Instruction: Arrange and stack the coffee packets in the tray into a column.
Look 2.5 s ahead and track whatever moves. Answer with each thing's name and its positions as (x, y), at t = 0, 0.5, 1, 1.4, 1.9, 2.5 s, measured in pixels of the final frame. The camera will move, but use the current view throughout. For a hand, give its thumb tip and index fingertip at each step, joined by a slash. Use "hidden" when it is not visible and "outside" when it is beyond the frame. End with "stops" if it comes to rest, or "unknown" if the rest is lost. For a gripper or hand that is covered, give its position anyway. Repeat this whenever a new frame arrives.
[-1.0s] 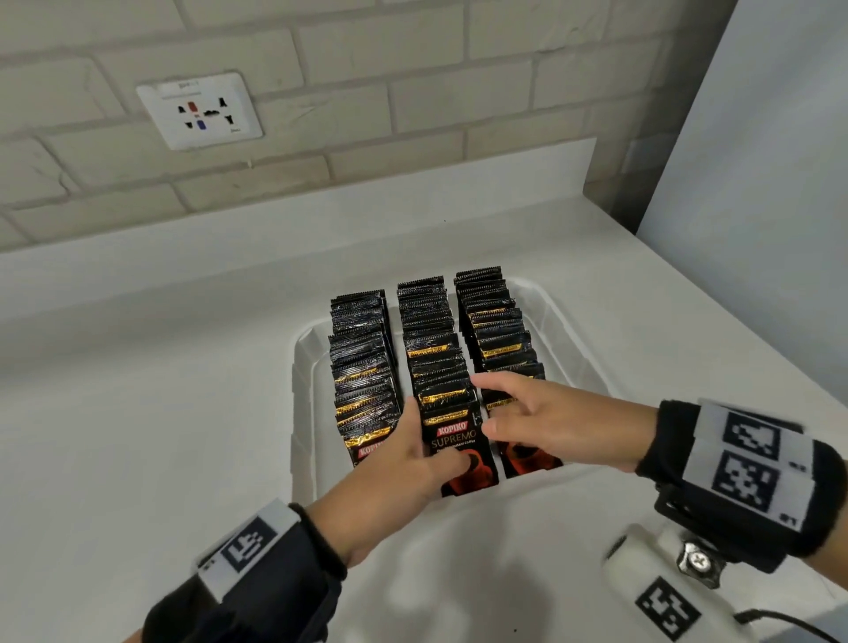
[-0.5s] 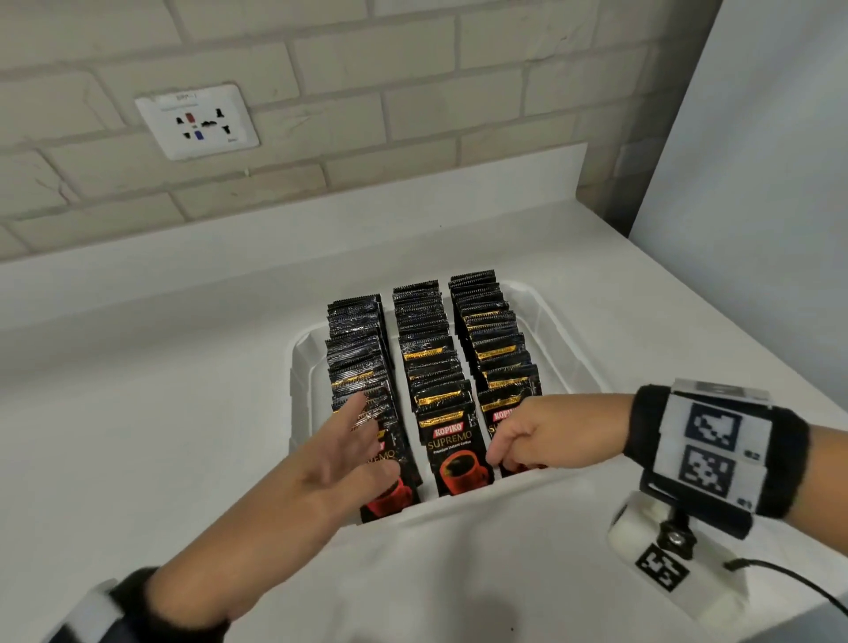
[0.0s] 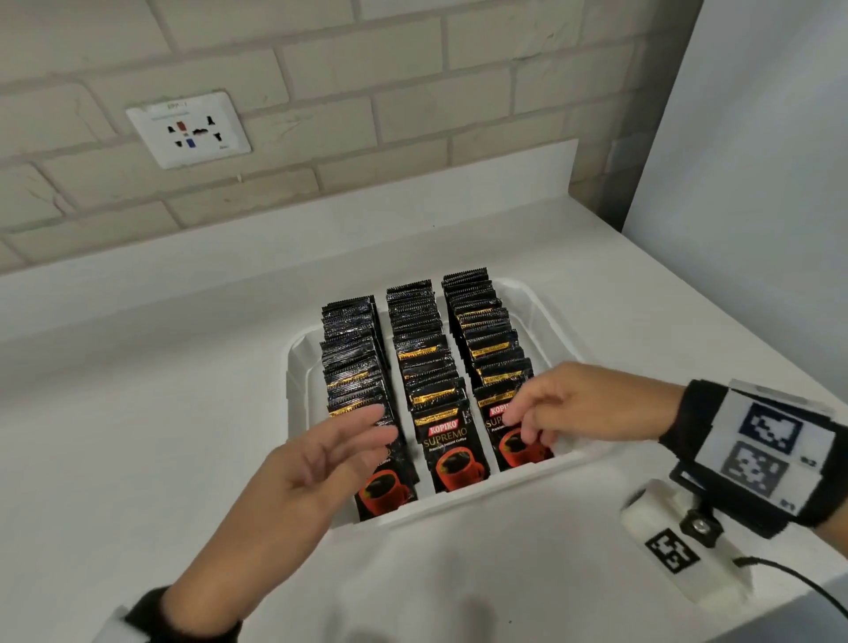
left hand: (377, 460)/(390, 411) (357, 468)/(382, 432) (348, 466)/(358, 439) (325, 527)/(343, 437) (298, 478)/(295, 434) (302, 495)/(293, 452)
right hand: (516, 409)/(492, 415) (503, 384)/(499, 379) (502, 386)/(493, 371) (514, 366)/(520, 374) (529, 342)/(529, 335) (605, 419)/(594, 388)

